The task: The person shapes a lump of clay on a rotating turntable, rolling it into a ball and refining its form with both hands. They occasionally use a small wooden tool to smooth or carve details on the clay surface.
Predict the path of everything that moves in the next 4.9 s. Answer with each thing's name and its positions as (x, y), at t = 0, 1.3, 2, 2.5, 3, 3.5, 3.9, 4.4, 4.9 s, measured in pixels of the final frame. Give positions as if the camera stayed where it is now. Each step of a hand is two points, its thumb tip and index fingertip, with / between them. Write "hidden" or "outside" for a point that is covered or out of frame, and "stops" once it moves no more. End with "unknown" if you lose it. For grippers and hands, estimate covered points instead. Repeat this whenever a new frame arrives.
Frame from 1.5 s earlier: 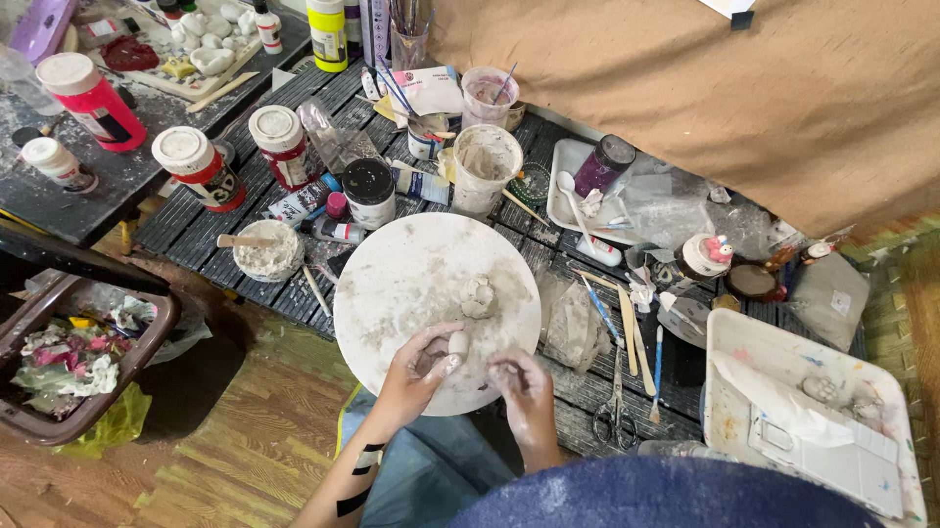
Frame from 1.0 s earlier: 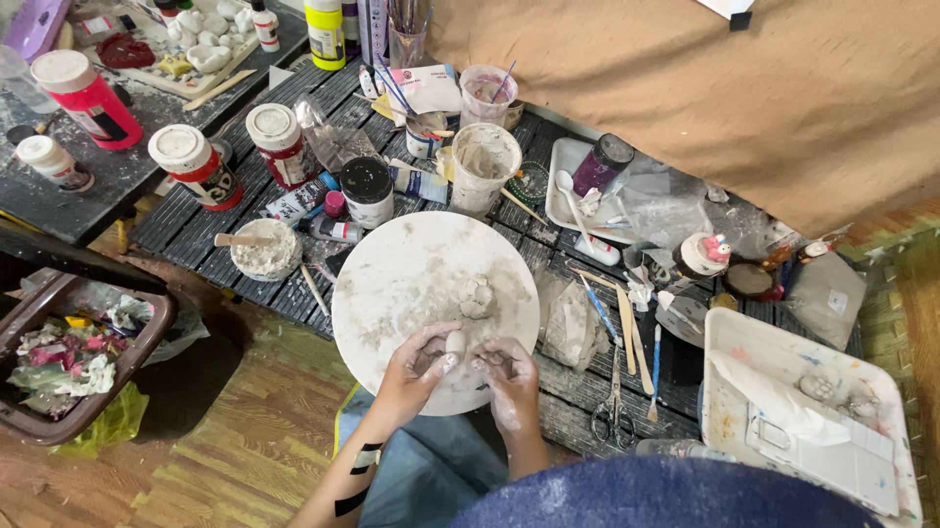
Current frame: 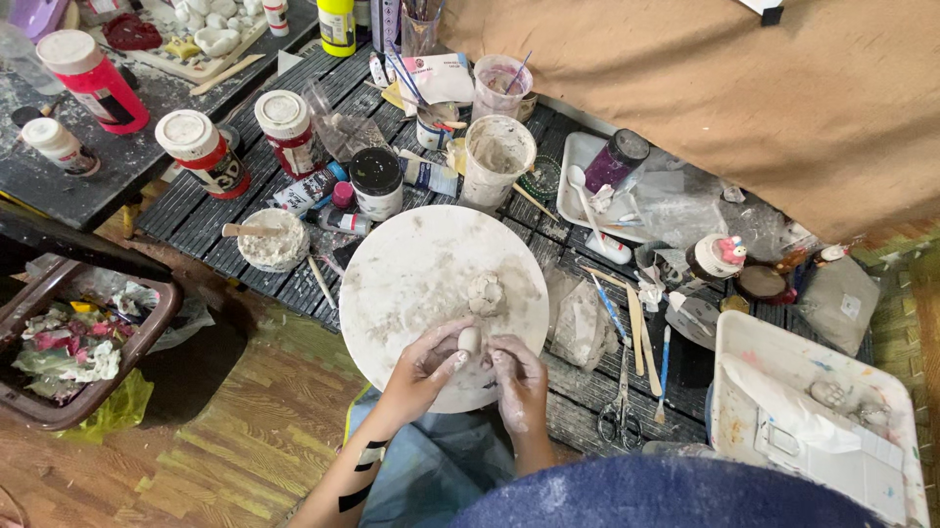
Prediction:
small egg-shaped clay ball: (468, 340) (469, 349) (454, 333) (417, 312) (413, 304) (410, 296) stops
small gray clay piece: hidden hidden hidden hidden hidden (535, 302) (523, 312) (522, 313) (523, 323)
left hand: (463, 362)/(471, 321) (470, 368)/(473, 329) (451, 348)/(461, 320) (426, 334)/(416, 293) (423, 323)/(410, 276) (484, 382)/(486, 367) (474, 323)/(503, 290) (486, 325)/(500, 292) (473, 344)/(478, 309)
right hand: (492, 357)/(490, 344) (485, 366)/(490, 351) (518, 326)/(523, 294) (506, 293)/(506, 275) (511, 289)/(518, 285) (543, 292)/(540, 276) (535, 296)/(522, 287) (527, 301)/(515, 291) (534, 310)/(523, 305)

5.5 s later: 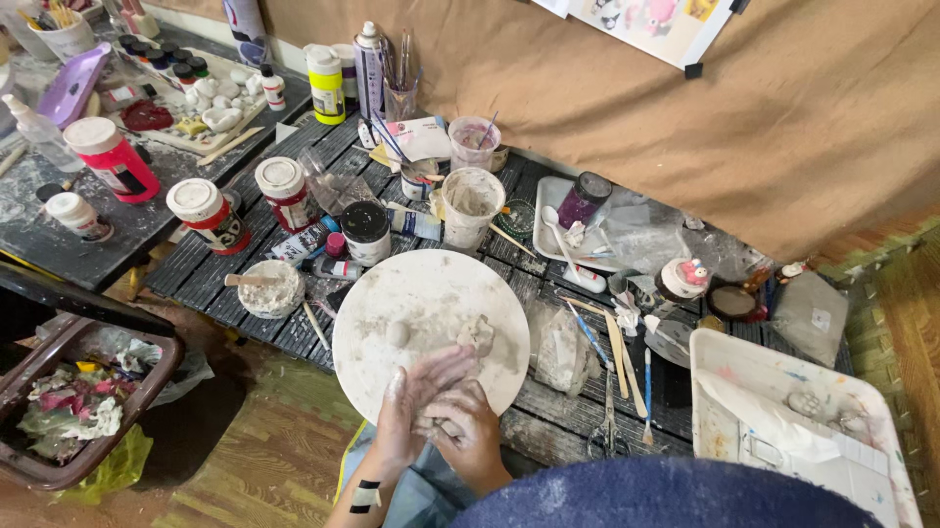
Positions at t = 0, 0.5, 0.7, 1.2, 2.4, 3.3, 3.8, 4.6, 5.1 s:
small gray clay piece: (445, 421) hidden hidden hidden (456, 380) (484, 392) (479, 393) (480, 399) (471, 399)
left hand: (397, 367)/(458, 350) (414, 365)/(458, 347) (417, 405)/(465, 342) (404, 429)/(477, 342) (431, 364)/(438, 325) (469, 401)/(483, 375) (473, 407)/(476, 379) (469, 412)/(471, 392) (465, 406)/(471, 383)
right hand: (424, 425)/(428, 408) (443, 440)/(463, 356) (462, 422)/(477, 355) (430, 419)/(487, 342) (457, 393)/(460, 361) (488, 399)/(504, 362) (484, 396)/(479, 383) (489, 393)/(482, 388) (470, 403)/(467, 395)

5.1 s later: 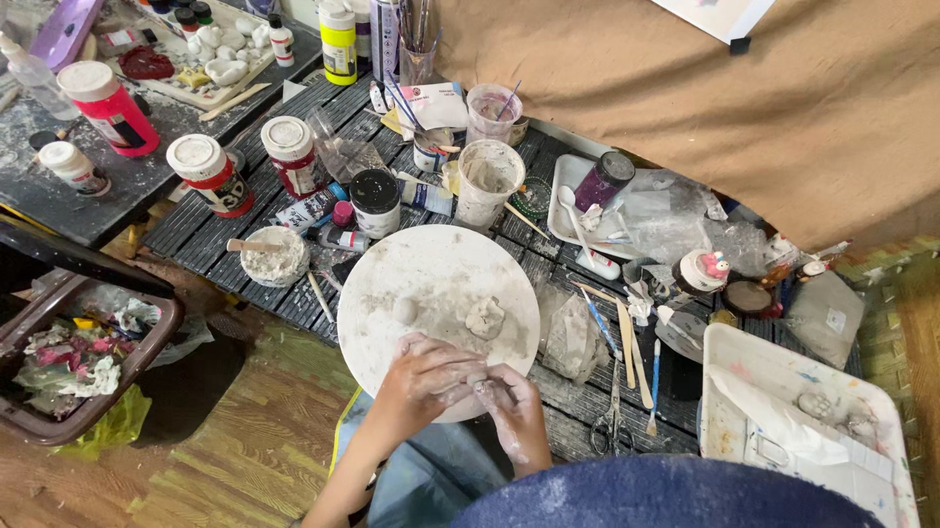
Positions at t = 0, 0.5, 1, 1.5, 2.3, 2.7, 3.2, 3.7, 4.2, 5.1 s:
small egg-shaped clay ball: (404, 311) (404, 311) (404, 311) (404, 311) (404, 311) (404, 311) (404, 311) (422, 323) (463, 351) (475, 363)
small gray clay piece: (479, 383) (488, 375) (480, 380) (480, 384) (479, 383) (477, 383) (500, 373) (512, 375) (487, 370) (490, 373)
left hand: (473, 391)/(481, 369) (473, 393)/(486, 365) (482, 398)/(491, 369) (482, 398)/(478, 380) (480, 397)/(479, 368) (483, 392)/(476, 344) (460, 382)/(462, 341) (424, 343)/(428, 306) (450, 355)/(468, 330) (476, 379)/(486, 342)
right hand: (477, 386)/(474, 377) (491, 376)/(493, 362) (484, 385)/(484, 373) (486, 383)/(480, 376) (486, 384)/(481, 376) (484, 382)/(477, 382) (493, 375)/(496, 358) (499, 377)/(511, 353) (490, 377)/(496, 358) (485, 385)/(494, 362)

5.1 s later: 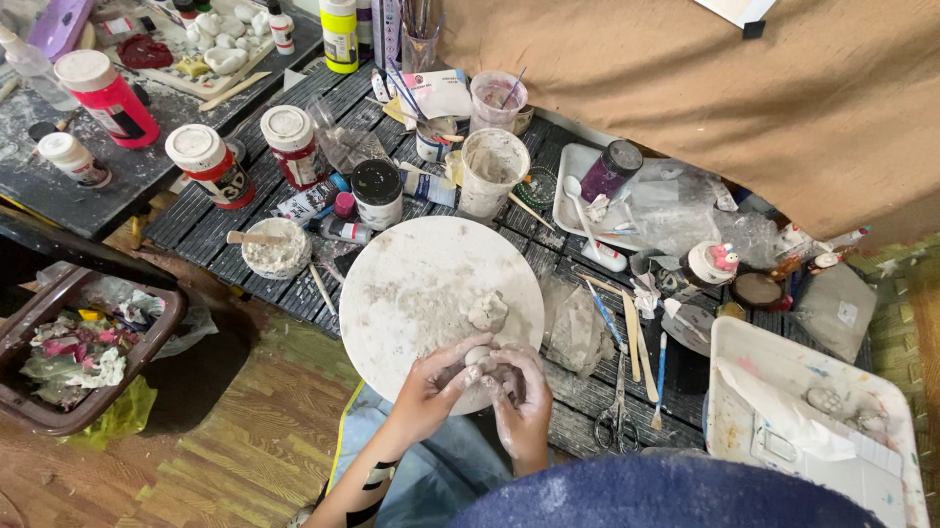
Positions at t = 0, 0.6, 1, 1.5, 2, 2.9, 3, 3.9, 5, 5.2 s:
small egg-shaped clay ball: (477, 358) (485, 369) (484, 369) (481, 373) (478, 379) (485, 363) (488, 365) (489, 384) (491, 373) (479, 369)
left hand: (478, 374)/(488, 337) (484, 387)/(496, 348) (479, 390)/(492, 353) (479, 391)/(485, 354) (482, 388)/(487, 357) (477, 392)/(496, 342) (480, 392)/(494, 339) (489, 396)/(503, 363) (486, 388)/(498, 349) (485, 384)/(485, 344)
right hand: (487, 380)/(496, 357) (492, 387)/(502, 365) (494, 385)/(501, 362) (499, 377)/(504, 358) (488, 384)/(503, 351) (493, 378)/(505, 347) (490, 382)/(506, 353) (503, 389)/(507, 365) (507, 379)/(509, 355) (504, 380)/(501, 359)

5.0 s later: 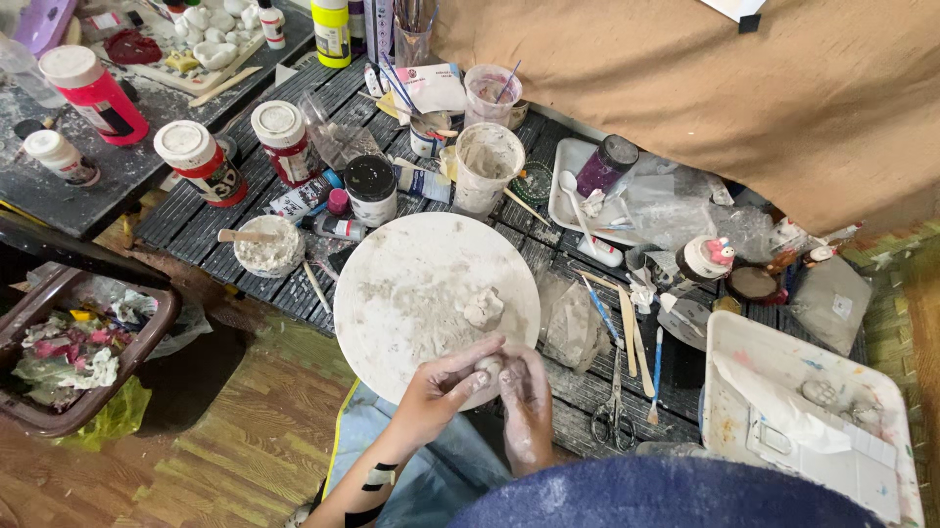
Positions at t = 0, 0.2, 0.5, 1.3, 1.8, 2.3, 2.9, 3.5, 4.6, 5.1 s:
small egg-shaped clay ball: (488, 368) (476, 364) (481, 356) (475, 352) (474, 353) (489, 367) (489, 376) (487, 372) (480, 375) (474, 372)
left hand: (482, 382)/(494, 344) (482, 379)/(482, 339) (477, 375)/(482, 338) (475, 371)/(474, 334) (473, 371)/(477, 334) (472, 374)/(491, 344) (480, 388)/(492, 364) (476, 385)/(480, 364) (481, 394)/(484, 361) (477, 379)/(484, 354)
right hand: (504, 374)/(506, 349) (501, 375)/(497, 354) (493, 374)/(496, 348) (489, 377)/(496, 352) (493, 375)/(497, 344) (495, 380)/(501, 351) (499, 383)/(508, 359) (495, 385)/(497, 357) (502, 381)/(491, 351) (476, 393)/(492, 361)

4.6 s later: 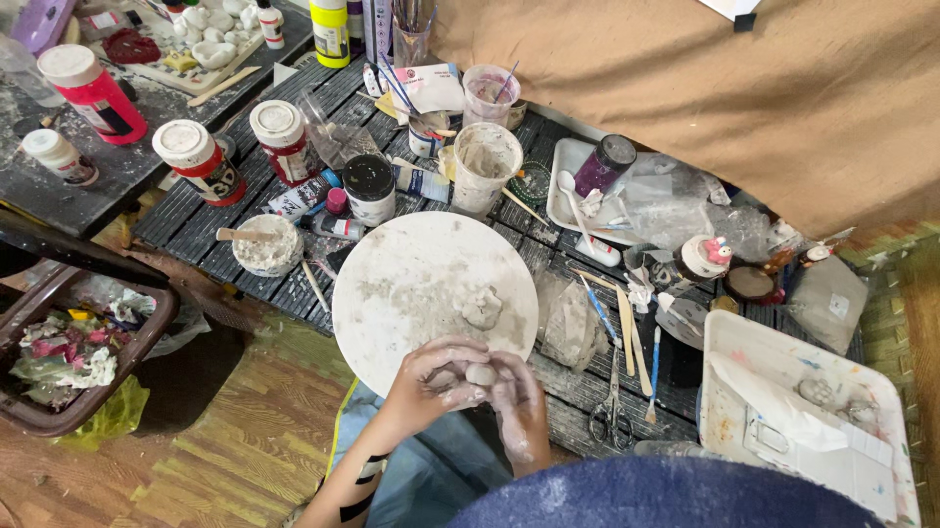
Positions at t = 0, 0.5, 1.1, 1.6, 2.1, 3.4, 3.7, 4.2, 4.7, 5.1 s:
small egg-shaped clay ball: (480, 375) (473, 372) (486, 367) (484, 372) (426, 319) (416, 314) (415, 314) (413, 315) (418, 319) (430, 332)
rough gray clay lump: (480, 307) (480, 307) (480, 307) (480, 307) (480, 307) (475, 327) stops
left hand: (481, 394)/(484, 361) (477, 379)/(484, 355) (482, 385)/(488, 350) (481, 380)/(484, 357) (429, 336)/(428, 299) (417, 328)/(417, 295) (417, 331)/(417, 297) (414, 331)/(414, 298) (422, 334)/(421, 300) (433, 343)/(438, 309)
right hand: (502, 381)/(491, 352) (476, 393)/(492, 362) (484, 381)/(500, 351) (484, 388)/(497, 355) (501, 326)/(507, 298) (503, 334)/(493, 306) (493, 330)/(493, 317) (511, 329)/(512, 320) (513, 345)/(510, 334) (506, 358)/(505, 346)

